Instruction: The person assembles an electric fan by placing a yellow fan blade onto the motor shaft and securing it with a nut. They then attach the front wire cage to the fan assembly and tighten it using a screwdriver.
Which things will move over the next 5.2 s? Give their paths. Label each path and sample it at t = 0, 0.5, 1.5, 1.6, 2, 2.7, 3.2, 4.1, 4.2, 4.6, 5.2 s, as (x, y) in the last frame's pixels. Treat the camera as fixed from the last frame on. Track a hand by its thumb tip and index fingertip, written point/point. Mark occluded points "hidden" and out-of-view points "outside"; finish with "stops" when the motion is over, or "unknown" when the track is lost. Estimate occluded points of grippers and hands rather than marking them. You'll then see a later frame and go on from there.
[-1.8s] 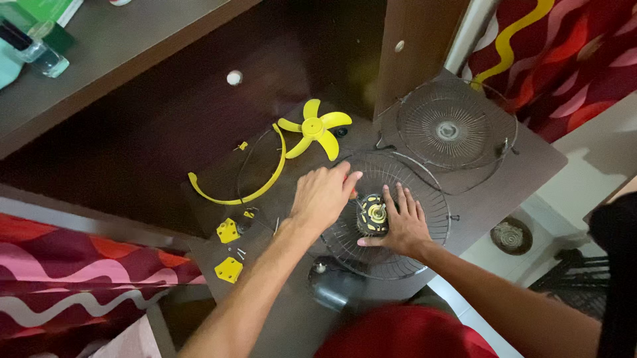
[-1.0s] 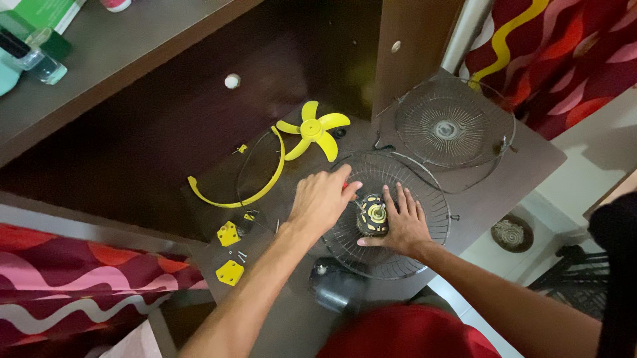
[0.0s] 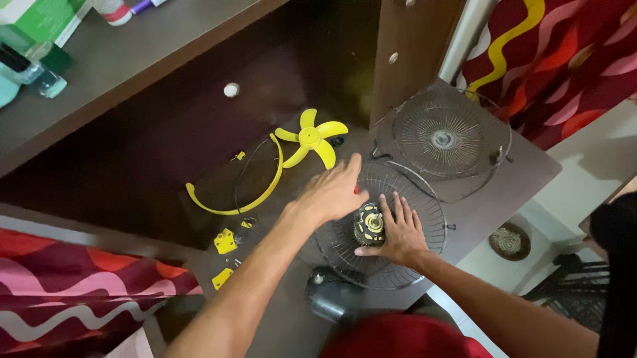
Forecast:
red-orange handled screwdriver: (357, 191) (355, 187) (354, 193) (354, 195) (353, 197) (354, 203) (331, 208) (334, 219) (334, 219) (337, 214) (347, 208)
left hand: (363, 194)/(350, 172) (368, 191)/(350, 185) (363, 192)/(349, 182) (360, 190)/(352, 177) (361, 191)/(347, 191) (361, 184)/(346, 189) (329, 190)/(314, 204) (328, 203)/(319, 218) (327, 204)/(320, 218) (330, 200)/(323, 214) (340, 198)/(330, 210)
right hand: (356, 257)/(385, 195) (358, 256)/(383, 195) (359, 257)/(381, 195) (358, 258)/(381, 196) (360, 257)/(382, 198) (365, 232)/(367, 214) (368, 225)/(368, 221) (381, 192)/(377, 191) (388, 183)/(383, 180) (384, 153)/(382, 149) (399, 111)/(395, 104)

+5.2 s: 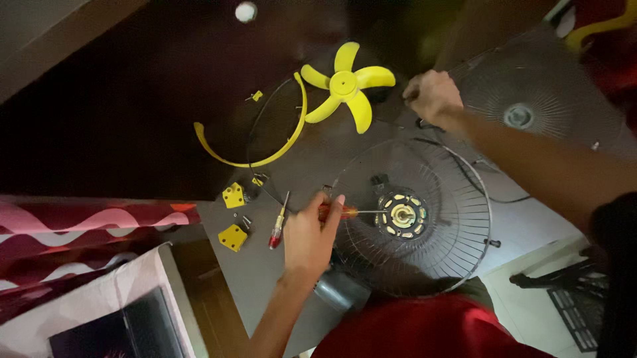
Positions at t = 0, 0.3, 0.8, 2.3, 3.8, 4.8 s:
red-orange handled screwdriver: (347, 212) (351, 214) (351, 215) (338, 205) (367, 177) (392, 177)
wire fan cage with motor: (407, 214) (407, 214) (407, 214) (373, 205) (377, 204) (383, 206)
left hand: (340, 201)/(330, 213) (343, 202)/(332, 214) (341, 205)/(330, 220) (337, 212)/(328, 202) (363, 179)/(364, 170) (389, 174)/(391, 170)
right hand: (411, 102)/(407, 94) (423, 100)/(419, 94) (428, 101)/(422, 85) (423, 229)/(427, 209) (412, 192)/(429, 173) (348, 246)/(360, 203)

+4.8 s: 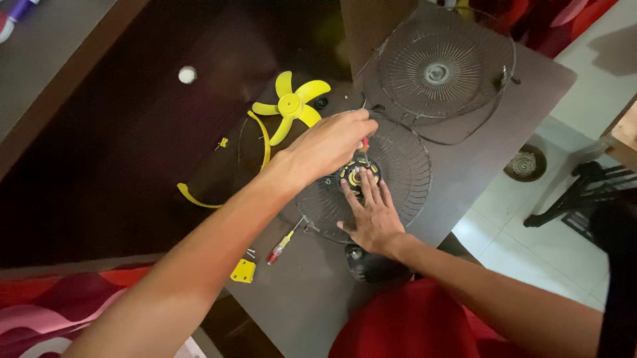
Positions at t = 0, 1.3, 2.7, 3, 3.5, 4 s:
red-orange handled screwdriver: (364, 145) (361, 148) (357, 154) (357, 154) (357, 154) (352, 152)
left hand: (361, 143)/(362, 138) (361, 147)/(357, 138) (357, 148)/(353, 140) (357, 147)/(356, 140) (357, 149)/(355, 141) (352, 150)/(348, 144)

